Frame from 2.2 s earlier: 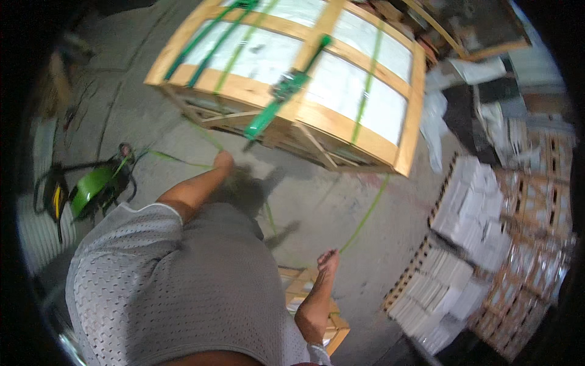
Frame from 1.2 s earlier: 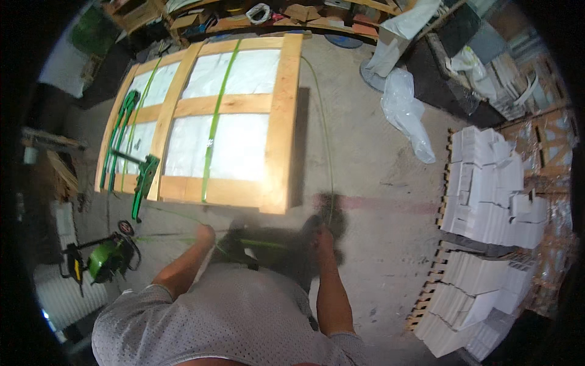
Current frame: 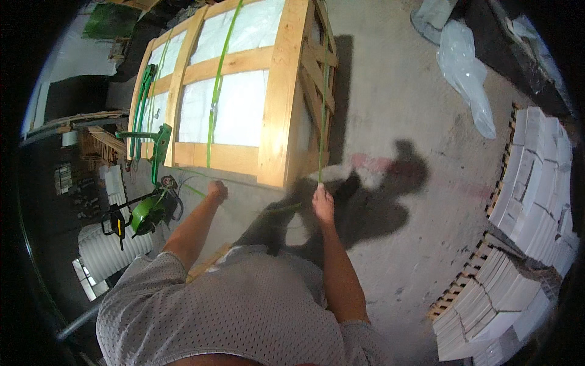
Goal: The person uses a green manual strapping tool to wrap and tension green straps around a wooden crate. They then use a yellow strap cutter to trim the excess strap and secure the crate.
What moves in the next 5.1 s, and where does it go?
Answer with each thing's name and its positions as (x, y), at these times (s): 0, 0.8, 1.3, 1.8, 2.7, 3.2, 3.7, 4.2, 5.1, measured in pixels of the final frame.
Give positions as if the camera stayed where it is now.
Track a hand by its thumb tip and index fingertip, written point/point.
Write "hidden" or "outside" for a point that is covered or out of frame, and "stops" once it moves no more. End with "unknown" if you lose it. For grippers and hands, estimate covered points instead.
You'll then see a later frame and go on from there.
long green plastic strap: (321, 176) (244, 195) (230, 205) (202, 201) (196, 206) (183, 188) (168, 178) (166, 173) (161, 168)
left hand: (221, 197)/(219, 197) (215, 174)/(217, 174) (200, 178)/(202, 178) (181, 183)/(184, 185) (170, 162)/(174, 164) (171, 160)/(173, 161) (155, 169)/(156, 168) stops
right hand: (321, 186)/(315, 198) (293, 200)/(289, 205) (267, 207)/(268, 211) (250, 221)/(243, 225) (193, 202)/(192, 203) (167, 180)/(166, 184) (163, 172)/(161, 173) (162, 167)/(161, 170) (146, 171)/(150, 167)

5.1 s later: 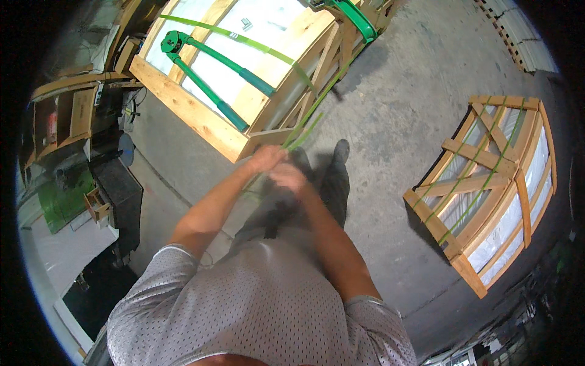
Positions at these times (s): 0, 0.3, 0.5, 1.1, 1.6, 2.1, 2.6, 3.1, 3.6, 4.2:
green strap tensioner: (347, 11) (347, 11) (347, 11) (347, 11) (347, 11) (347, 11) outside outside outside outside
long green plastic strap: (294, 139) (296, 140) (292, 138) (298, 143) (302, 136) (314, 125) (318, 123) (319, 117) (323, 121) (317, 127)
left hand: (287, 152)/(283, 157) (287, 151)/(282, 161) (283, 148)/(279, 159) (286, 152)/(283, 153) (292, 150)/(291, 146) (297, 146)/(296, 147) (301, 147)/(301, 146) (302, 146)/(301, 148) (307, 148)/(306, 148) (307, 146)/(306, 149)
right hand: (275, 176)/(273, 172) (299, 144)/(294, 140) (291, 141)/(288, 141) (306, 142)/(300, 146) (324, 147)/(322, 148) (387, 87)/(383, 89) outside outside outside outside

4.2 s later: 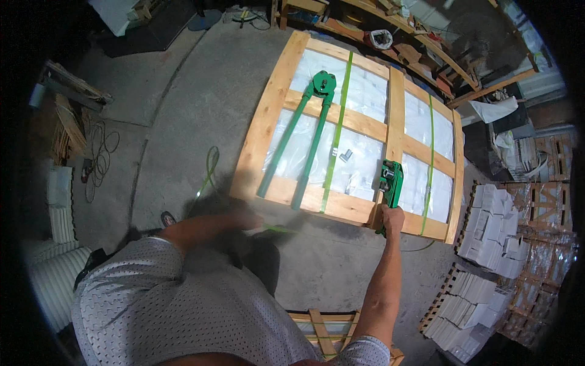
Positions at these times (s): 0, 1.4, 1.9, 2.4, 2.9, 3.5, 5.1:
green strap tensioner: (391, 185) (257, 235) (252, 227) (257, 222) (254, 220) (252, 220) (247, 220)
long green plastic strap: (277, 228) (270, 220) (268, 220) (268, 220) (271, 219) (271, 217) (267, 223)
left hand: (259, 227)/(256, 226) (259, 220)/(260, 217) (257, 218)/(254, 214) (253, 221)/(254, 217) (253, 220)/(253, 217) (254, 220)/(250, 218) (253, 226)/(250, 221)
right hand: (384, 205)/(389, 211) (240, 245)/(238, 246) (236, 238)/(233, 239) (247, 231)/(245, 230) (242, 227)/(239, 226) (241, 228)/(238, 226) (255, 245)/(250, 245)

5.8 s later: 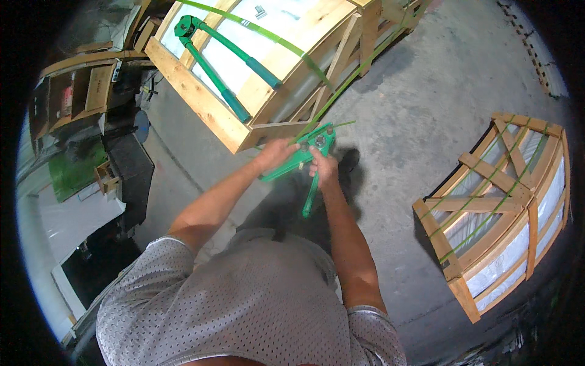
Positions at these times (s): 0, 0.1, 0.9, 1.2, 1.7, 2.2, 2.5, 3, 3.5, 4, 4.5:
green strap tensioner: (315, 148) (315, 148) (306, 145) (287, 143) (278, 145) (273, 146) (274, 147) (277, 146) (276, 146) (277, 145) (283, 135)
long green plastic strap: (308, 129) (307, 129) (319, 156) (299, 173) (263, 167) (261, 147) (264, 148) (269, 151) (267, 150) (290, 121) (309, 104)
left hand: (298, 147)/(298, 144) (297, 148)/(297, 144) (303, 185)/(298, 182) (284, 195)/(285, 191) (259, 169)/(258, 166) (252, 161)/(250, 158) (256, 163)/(254, 162) (266, 164)/(265, 167) (263, 165)/(260, 166) (269, 170)/(265, 171) (268, 175)/(265, 176)
right hand: (313, 148)/(316, 155) (311, 148)/(314, 155) (306, 146)/(311, 144) (287, 150)/(292, 147) (276, 154)/(283, 150) (270, 153)/(277, 151) (270, 154)/(276, 151) (272, 157)/(278, 150) (271, 155)/(277, 151) (274, 154)/(280, 155) (283, 144)/(289, 147)

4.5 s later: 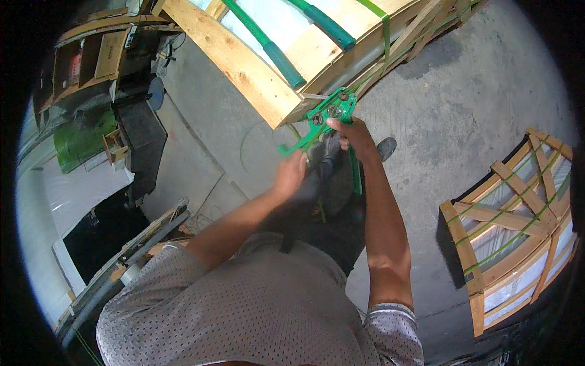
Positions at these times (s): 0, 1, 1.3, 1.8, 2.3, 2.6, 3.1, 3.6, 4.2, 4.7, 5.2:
long green plastic strap: (364, 81) (363, 81) (376, 68) stops
left hand: (305, 158)/(300, 159) (300, 159)/(294, 158) (312, 143)/(303, 137) (316, 140)/(311, 136) (320, 140)/(315, 138) (319, 140)/(314, 140) (323, 141)/(318, 141) (327, 140)/(320, 136) (322, 145)/(315, 128) (316, 178)/(312, 175) (314, 107)/(316, 108)
right hand: (330, 123)/(336, 128) (327, 119)/(329, 122) (327, 120)/(329, 121) (327, 118)/(330, 125) (324, 122)/(329, 120) (335, 148)/(342, 143) (349, 143)/(351, 143) (360, 154)/(363, 152) (378, 160)/(386, 157) (400, 219)/(398, 221) (386, 235)/(383, 235)

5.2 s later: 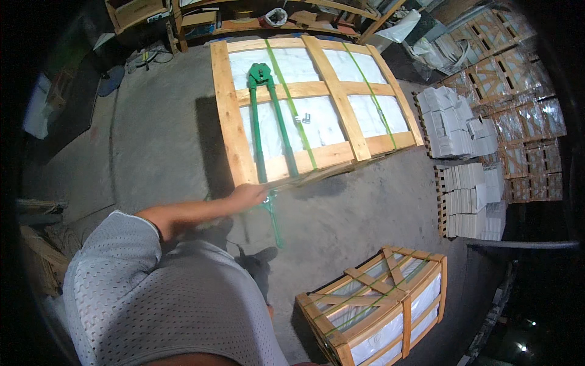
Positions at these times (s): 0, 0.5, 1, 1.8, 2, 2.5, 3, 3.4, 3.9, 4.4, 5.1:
yellow hammer with black grip: hidden hidden outside outside outside outside (238, 327) (325, 250) (420, 225) (426, 251) (442, 180)
left hand: (264, 195)/(261, 195) (229, 248)/(228, 249) (210, 324)/(210, 326) (195, 363)/(200, 363) (194, 359)/(199, 360) outside (242, 334)/(243, 338) (309, 271)/(298, 272) (412, 230)/(402, 228) (421, 146)/(416, 148) (402, 102)/(396, 101)
right hand: (263, 295)/(261, 295) (296, 265)/(295, 267) (290, 251)/(292, 252) (306, 284)/(305, 283) (308, 287)/(306, 284) (309, 289)/(311, 291) (340, 273)/(340, 276) (356, 254)/(352, 255) (414, 224)/(411, 225) (415, 249)/(413, 252) (436, 186)/(436, 188)

